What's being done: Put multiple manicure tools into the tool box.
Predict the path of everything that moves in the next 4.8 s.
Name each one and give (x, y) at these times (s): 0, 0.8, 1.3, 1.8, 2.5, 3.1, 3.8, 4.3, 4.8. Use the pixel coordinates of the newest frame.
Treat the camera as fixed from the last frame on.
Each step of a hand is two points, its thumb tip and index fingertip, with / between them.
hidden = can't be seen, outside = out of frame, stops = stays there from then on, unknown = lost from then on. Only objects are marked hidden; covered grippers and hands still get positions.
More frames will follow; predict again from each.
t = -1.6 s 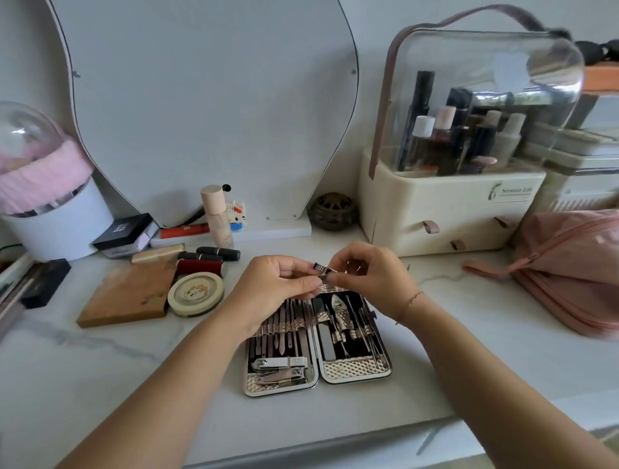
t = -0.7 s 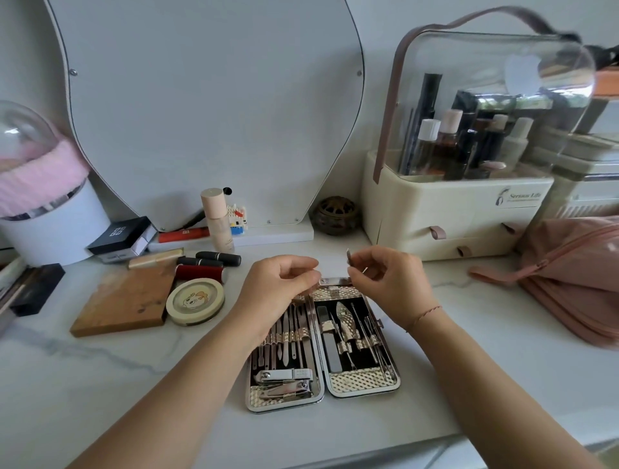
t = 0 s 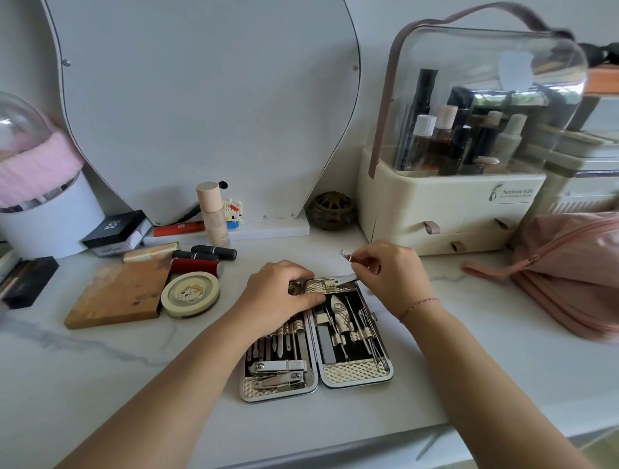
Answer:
small silver nail clipper: (352, 258) (344, 265) (344, 264) (342, 267) (332, 270) (344, 265) (343, 268) (339, 268) (328, 273)
right hand: (355, 263)/(351, 261) (350, 266)/(345, 264) (350, 266)/(346, 264) (348, 267)/(343, 264) (343, 268)/(334, 268) (353, 263)/(344, 263) (351, 266)/(342, 265) (346, 264)/(336, 264) (334, 270)/(326, 270)

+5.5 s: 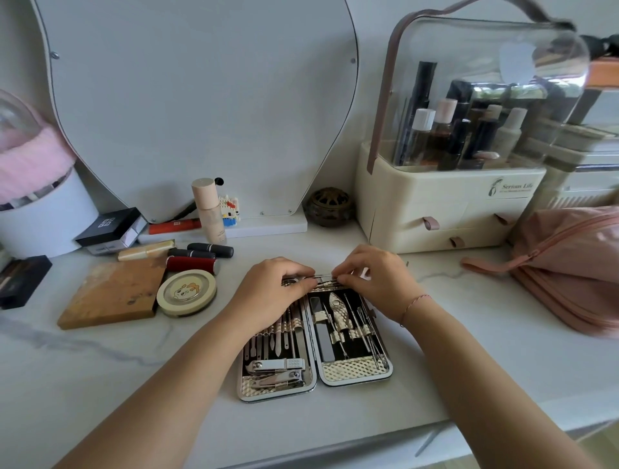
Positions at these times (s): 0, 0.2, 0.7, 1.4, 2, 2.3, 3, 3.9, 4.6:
silver cuticle nipper: hidden (383, 277) (387, 280) (348, 276) (348, 278) (350, 273) (351, 274) (344, 290) (342, 290)
left hand: (315, 277)/(317, 267) (317, 277)/(315, 266) (318, 278)/(316, 267) (333, 271)/(335, 255) (331, 280)/(330, 287) (337, 283)/(340, 284) (341, 289)/(330, 299) (337, 295)/(344, 286) (342, 291)/(338, 290)
right hand: (338, 274)/(333, 273) (388, 254)/(385, 248) (391, 270)/(400, 276) (355, 258)/(353, 263) (358, 249)/(362, 262) (363, 242)/(362, 256) (363, 237)/(362, 252) (348, 254)/(348, 273) (353, 253)/(349, 271)

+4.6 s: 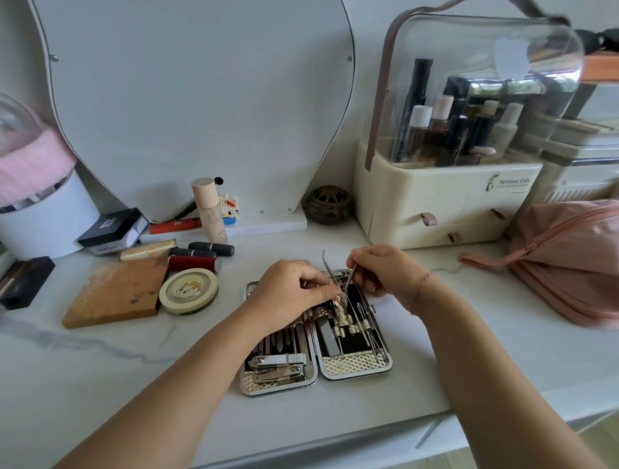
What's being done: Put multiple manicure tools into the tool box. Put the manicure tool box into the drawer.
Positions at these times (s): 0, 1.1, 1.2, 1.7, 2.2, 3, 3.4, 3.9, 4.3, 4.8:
silver cuticle nipper: (341, 286) (338, 298) (339, 300) (336, 310) (339, 312) (342, 314) stops
left hand: (342, 287)/(338, 286) (339, 287)/(337, 285) (339, 286)/(335, 286) (324, 267)/(328, 266) (319, 273)/(322, 271) (323, 278)/(324, 278) (316, 269)/(319, 268) (248, 283)/(242, 272) (246, 306)/(251, 304) (249, 283)/(264, 276)
right hand: (352, 249)/(348, 268) (336, 287)/(336, 281) (339, 289)/(339, 283) (327, 300)/(334, 297) (327, 301)/(363, 288) (333, 304)/(368, 284) (331, 292)/(356, 298) (383, 308)/(380, 289) (381, 308)/(371, 310) (370, 312)/(354, 312)

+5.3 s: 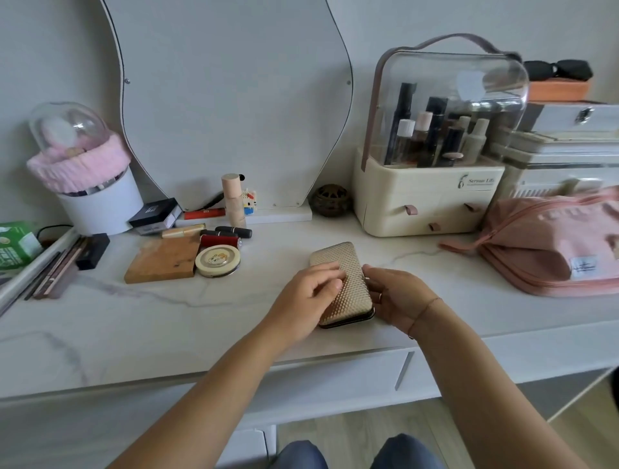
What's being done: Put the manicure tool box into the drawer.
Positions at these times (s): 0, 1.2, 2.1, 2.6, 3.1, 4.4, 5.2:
gold textured manicure case: (341, 283) (338, 281) (346, 292) (346, 292) (346, 292) (346, 292) (449, 306)
white vanity drawer: (522, 355) (522, 355) (522, 355) (567, 358) (605, 386) outside outside
left hand: (338, 279)/(347, 269) (338, 270)/(329, 263) (440, 346)/(432, 327) (441, 374)/(444, 378) (472, 430)/(471, 428) (422, 322)/(407, 313) (434, 299)/(422, 275)
right hand: (358, 267)/(348, 274) (354, 274)/(353, 279) (492, 337)/(485, 335) (524, 364)/(493, 366) (560, 401)/(536, 400) (513, 342)/(504, 366) (477, 291)/(477, 309)

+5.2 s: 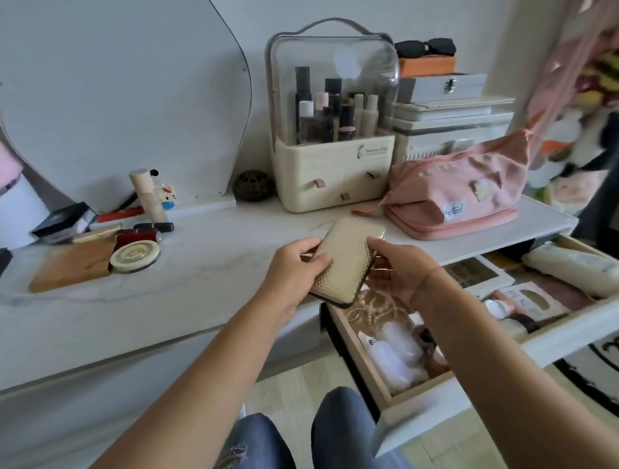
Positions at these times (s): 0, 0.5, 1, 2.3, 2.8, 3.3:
gold textured manicure case: (346, 259) (502, 283) (473, 275) (474, 284) hidden hidden
white vanity drawer: (503, 338) (503, 338) (503, 338) (514, 361) (477, 316) (434, 292)
left hand: (329, 253)/(322, 236) (462, 270)/(448, 259) (458, 274)/(441, 260) (463, 401)/(442, 310) (397, 322)/(368, 266) (340, 296)/(359, 272)
right hand: (365, 241)/(366, 257) (528, 278)/(531, 289) (487, 271)/(489, 285) (481, 379)/(505, 302) (425, 310)/(461, 257) (397, 276)/(413, 253)

